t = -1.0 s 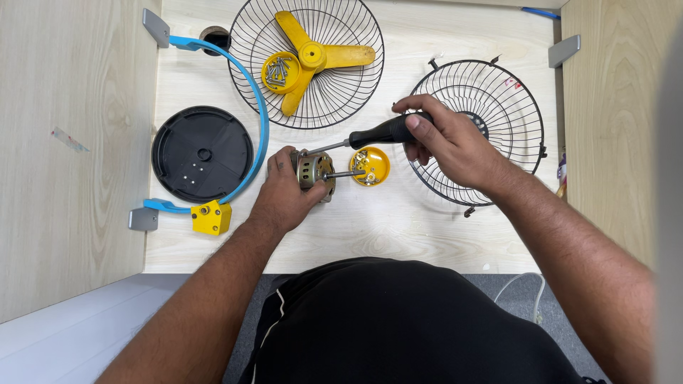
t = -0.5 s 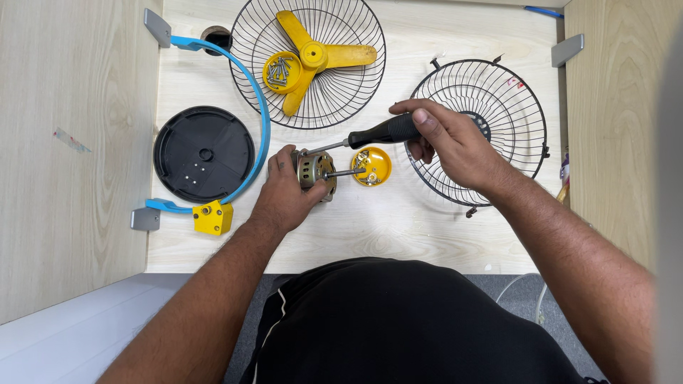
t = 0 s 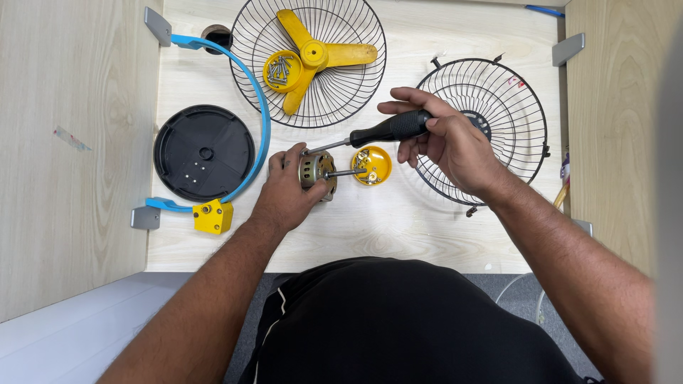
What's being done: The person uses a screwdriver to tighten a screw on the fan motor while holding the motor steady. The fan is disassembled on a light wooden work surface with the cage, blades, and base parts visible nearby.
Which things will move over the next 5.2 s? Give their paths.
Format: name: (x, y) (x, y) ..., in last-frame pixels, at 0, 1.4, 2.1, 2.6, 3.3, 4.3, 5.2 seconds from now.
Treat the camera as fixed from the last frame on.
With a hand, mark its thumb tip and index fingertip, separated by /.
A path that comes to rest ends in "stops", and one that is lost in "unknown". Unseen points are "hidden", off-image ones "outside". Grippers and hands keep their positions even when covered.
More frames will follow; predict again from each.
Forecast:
right hand: (427, 116)/(395, 89) (434, 107)/(406, 88) (420, 107)/(400, 96) (433, 104)/(404, 86) (419, 111)/(401, 100) (431, 109)/(403, 94) (426, 108)/(405, 97)

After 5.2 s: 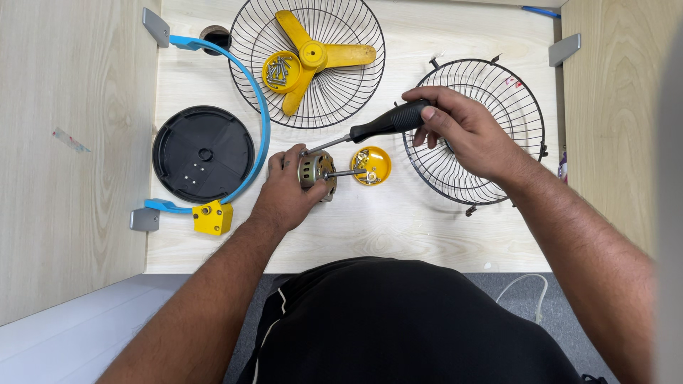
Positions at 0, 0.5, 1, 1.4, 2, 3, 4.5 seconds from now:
black-handled screwdriver: (372, 128) (373, 131) (374, 130) (370, 129) (370, 127) (384, 140) (378, 153)
right hand: (425, 107)/(404, 96) (422, 109)/(404, 115) (433, 96)/(401, 88) (430, 103)/(392, 104) (426, 106)/(402, 94) (427, 111)/(427, 142) (413, 145)/(424, 146)

